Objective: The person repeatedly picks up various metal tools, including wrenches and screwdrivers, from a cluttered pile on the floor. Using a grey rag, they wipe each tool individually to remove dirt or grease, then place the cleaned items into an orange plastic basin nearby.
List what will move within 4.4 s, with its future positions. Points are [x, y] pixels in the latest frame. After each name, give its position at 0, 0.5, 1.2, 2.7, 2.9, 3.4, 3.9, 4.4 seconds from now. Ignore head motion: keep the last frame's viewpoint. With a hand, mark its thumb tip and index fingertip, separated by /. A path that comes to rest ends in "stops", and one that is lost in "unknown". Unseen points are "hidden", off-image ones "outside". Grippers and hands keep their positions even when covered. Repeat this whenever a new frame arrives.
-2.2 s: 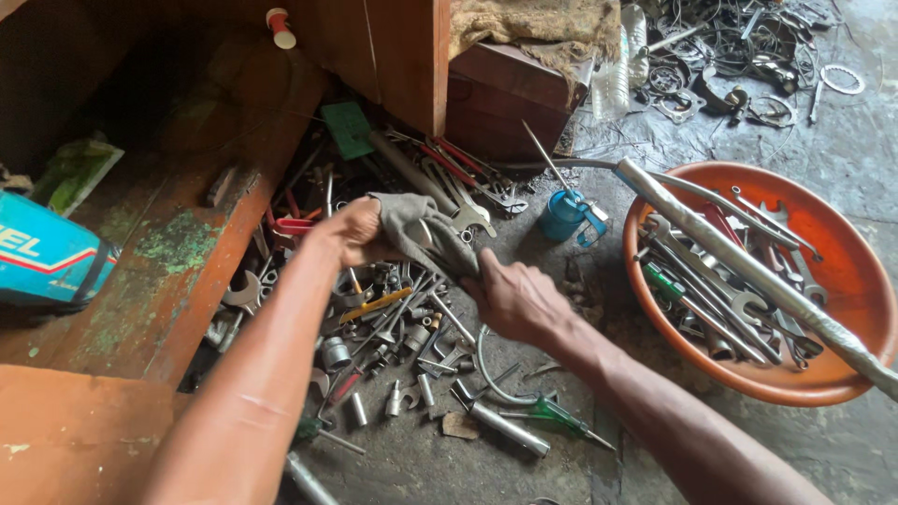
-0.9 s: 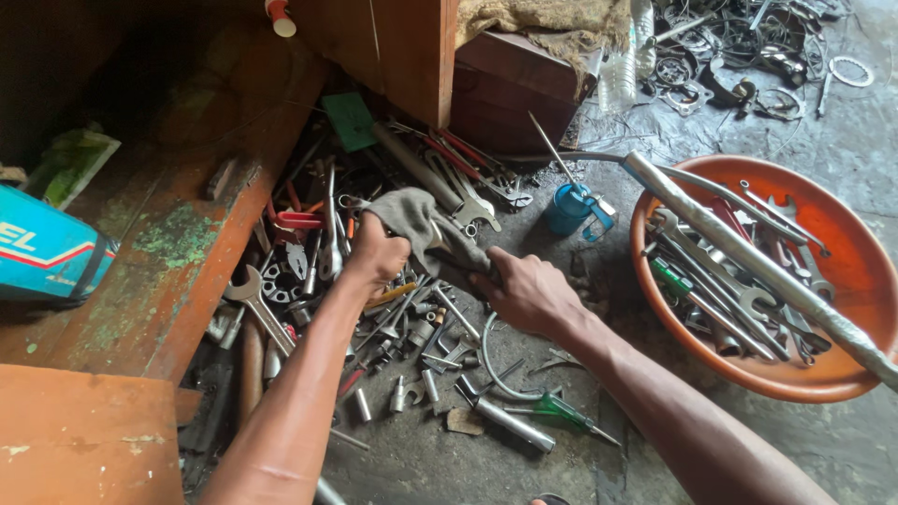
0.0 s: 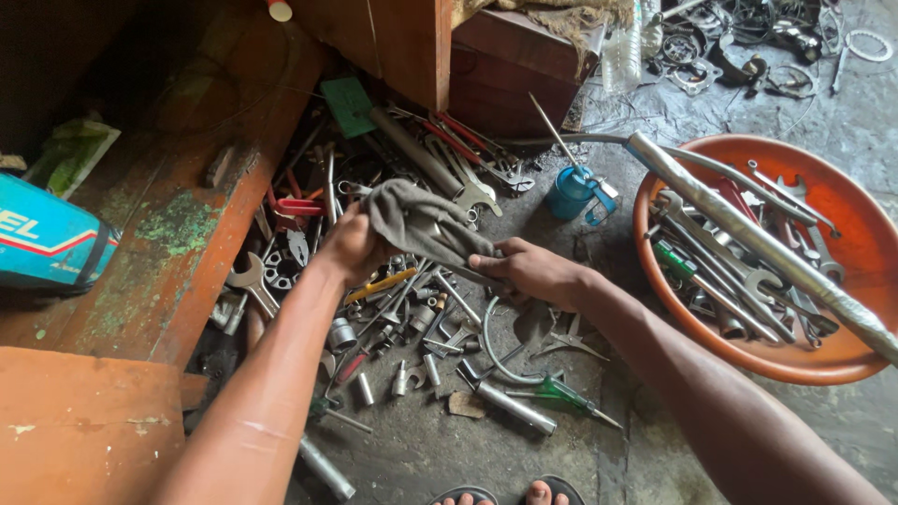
grey rag: [421, 224] [420, 231] [429, 267] [459, 250] [452, 239] [431, 270] [434, 261] [480, 256]
steel ratchet wrench: [438, 230] [416, 211] [417, 258] [447, 226] [431, 209] [390, 228] [377, 237] [378, 259]
left hand: [399, 206]/[414, 196] [401, 209]/[420, 212] [382, 225]/[390, 247] [460, 205]/[443, 218] [433, 182]/[423, 200] [351, 175]/[344, 194] [384, 189]/[369, 213] [327, 213]/[317, 239]
right hand: [473, 259]/[478, 277] [452, 247]/[450, 261] [454, 279]/[479, 283] [447, 261]/[454, 253] [449, 260]/[450, 261] [462, 280]/[476, 271] [441, 281]/[461, 286] [490, 254]/[477, 261]

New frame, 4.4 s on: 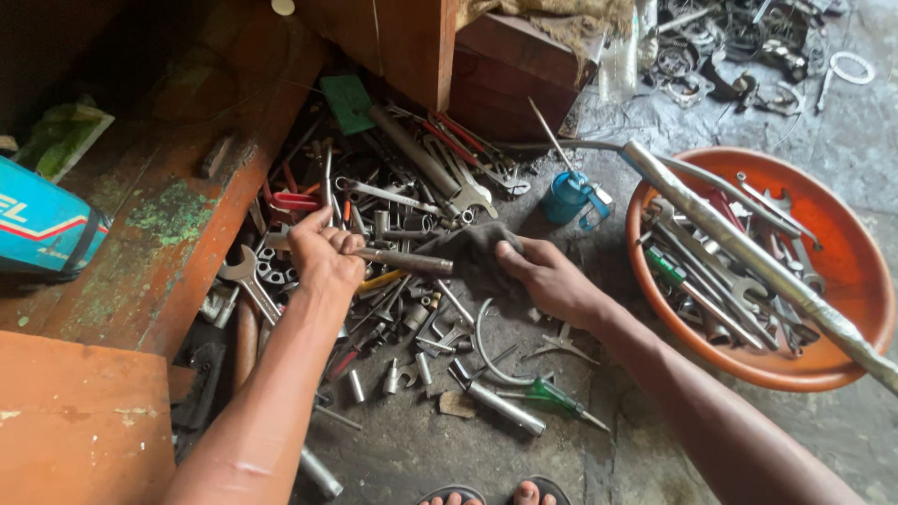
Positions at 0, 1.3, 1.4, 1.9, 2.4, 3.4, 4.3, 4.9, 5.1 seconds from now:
grey rag: [484, 255] [450, 234] [437, 250] [459, 281] [440, 261] [504, 316] [505, 261] [409, 178] [443, 190]
steel ratchet wrench: [379, 255] [373, 231] [369, 228] [395, 236] [384, 228] [463, 223] [752, 323] stops
small metal pliers: [561, 344] [561, 344] [561, 344] [561, 344] [561, 344] [561, 344] [561, 344] [554, 338] [548, 308]
left hand: [329, 207]/[318, 233] [374, 193]/[360, 207] [384, 194]/[371, 206] [413, 201]/[392, 218] [395, 192]/[382, 206] [413, 156]/[425, 169] [488, 230]/[479, 240] [355, 159]/[378, 161] [386, 195]/[411, 188]
right hand: [495, 253]/[480, 260] [443, 267]/[455, 255] [434, 268]/[454, 264] [472, 255]/[470, 263] [452, 266]/[465, 260] [493, 334]/[493, 318] [508, 214]/[488, 230] [557, 354]/[557, 331] [563, 336]/[566, 324]

